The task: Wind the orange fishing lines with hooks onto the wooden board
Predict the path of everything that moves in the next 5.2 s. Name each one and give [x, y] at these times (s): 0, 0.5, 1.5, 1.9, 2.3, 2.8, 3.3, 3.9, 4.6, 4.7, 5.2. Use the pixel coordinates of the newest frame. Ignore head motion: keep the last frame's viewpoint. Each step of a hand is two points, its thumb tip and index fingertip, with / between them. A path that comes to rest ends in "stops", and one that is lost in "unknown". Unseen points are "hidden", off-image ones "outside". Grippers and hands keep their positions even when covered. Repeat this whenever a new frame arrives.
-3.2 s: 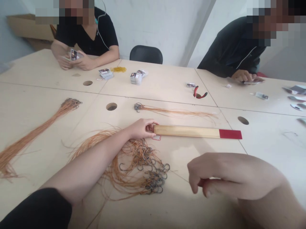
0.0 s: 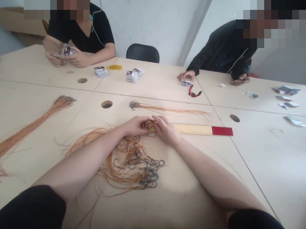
right hand: [156, 125]/[151, 117] [155, 126]/[152, 126] [158, 124]/[156, 121] [159, 123]/[157, 125] [158, 123]/[157, 124] [158, 122]/[157, 124] [158, 123]/[157, 125] [168, 124]/[167, 125] [165, 125]/[163, 126] stops

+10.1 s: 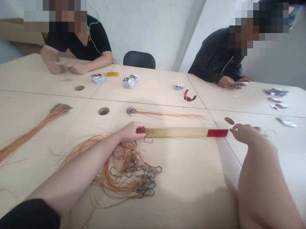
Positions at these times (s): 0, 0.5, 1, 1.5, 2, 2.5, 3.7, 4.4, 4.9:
hook with orange line: [167, 132] [147, 128] [148, 131] stops
left hand: [146, 136]/[146, 135] [144, 131]/[144, 132] [145, 134]/[146, 133] [146, 134]/[150, 132] stops
right hand: [232, 127]/[232, 128] [152, 140]/[145, 130] [157, 137]/[149, 128] stops

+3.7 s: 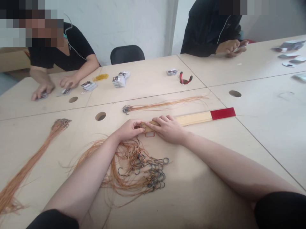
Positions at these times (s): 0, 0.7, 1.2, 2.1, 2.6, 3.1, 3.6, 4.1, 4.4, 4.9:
left hand: [145, 130]/[149, 128] [144, 130]/[150, 127] [145, 130]/[150, 128] [143, 130]/[147, 128] [145, 131]/[146, 131] [145, 132]/[147, 132] [145, 130]/[143, 133] [144, 127]/[148, 123] stops
right hand: [157, 130]/[146, 124] [157, 130]/[146, 123] [156, 131]/[146, 123] [144, 123]/[145, 123] [147, 123]/[147, 127] [148, 125]/[148, 127] [150, 124]/[149, 127] [152, 128]/[151, 130] stops

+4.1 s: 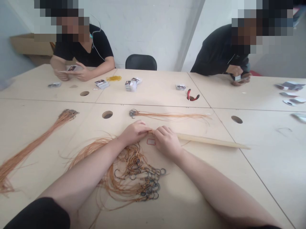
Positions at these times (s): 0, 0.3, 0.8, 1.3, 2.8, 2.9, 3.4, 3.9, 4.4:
wooden board with red end: [197, 139] [196, 139] [197, 139] [197, 139] [195, 137] [194, 135] [192, 133] stops
left hand: [148, 132]/[153, 130] [147, 131]/[152, 129] [148, 132]/[153, 130] [148, 132]/[153, 131] [151, 139]/[152, 136] [151, 138]/[150, 138] [150, 134]/[150, 137] [149, 132]/[149, 136] [148, 132]/[148, 135]
right hand: [156, 136]/[154, 137] [156, 136]/[154, 137] [157, 136]/[154, 137] [157, 137]/[154, 137] [158, 133]/[156, 135] [158, 132]/[157, 134] [156, 131]/[154, 133] [153, 138]/[152, 131] [152, 138]/[152, 130]

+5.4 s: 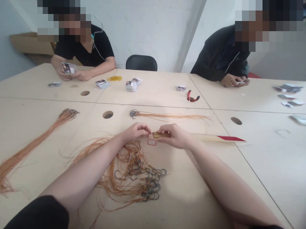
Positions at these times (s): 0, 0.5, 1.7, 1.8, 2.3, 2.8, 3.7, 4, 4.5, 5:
wooden board with red end: [198, 137] [197, 132] [191, 137] stops
hook with orange line: [156, 134] [157, 131] [151, 135] [150, 136] [148, 139] [146, 140] [151, 126] [150, 125] [165, 115] [170, 115]
left hand: [149, 134]/[151, 135] [150, 138]/[150, 137] [150, 128]/[150, 127] [150, 128]/[150, 127] [151, 129]/[150, 128] [150, 128]/[150, 128] [151, 130]/[151, 122] [151, 130]/[151, 123] [139, 116]/[138, 113] [136, 116]/[135, 113]
right hand: [158, 139]/[159, 137] [161, 138]/[160, 133] [152, 143]/[151, 137] [151, 144]/[150, 136] [151, 142]/[151, 139] [151, 143]/[149, 143] [159, 135]/[152, 128] [160, 135]/[153, 127] [193, 114]/[187, 109] [208, 118]/[205, 116]

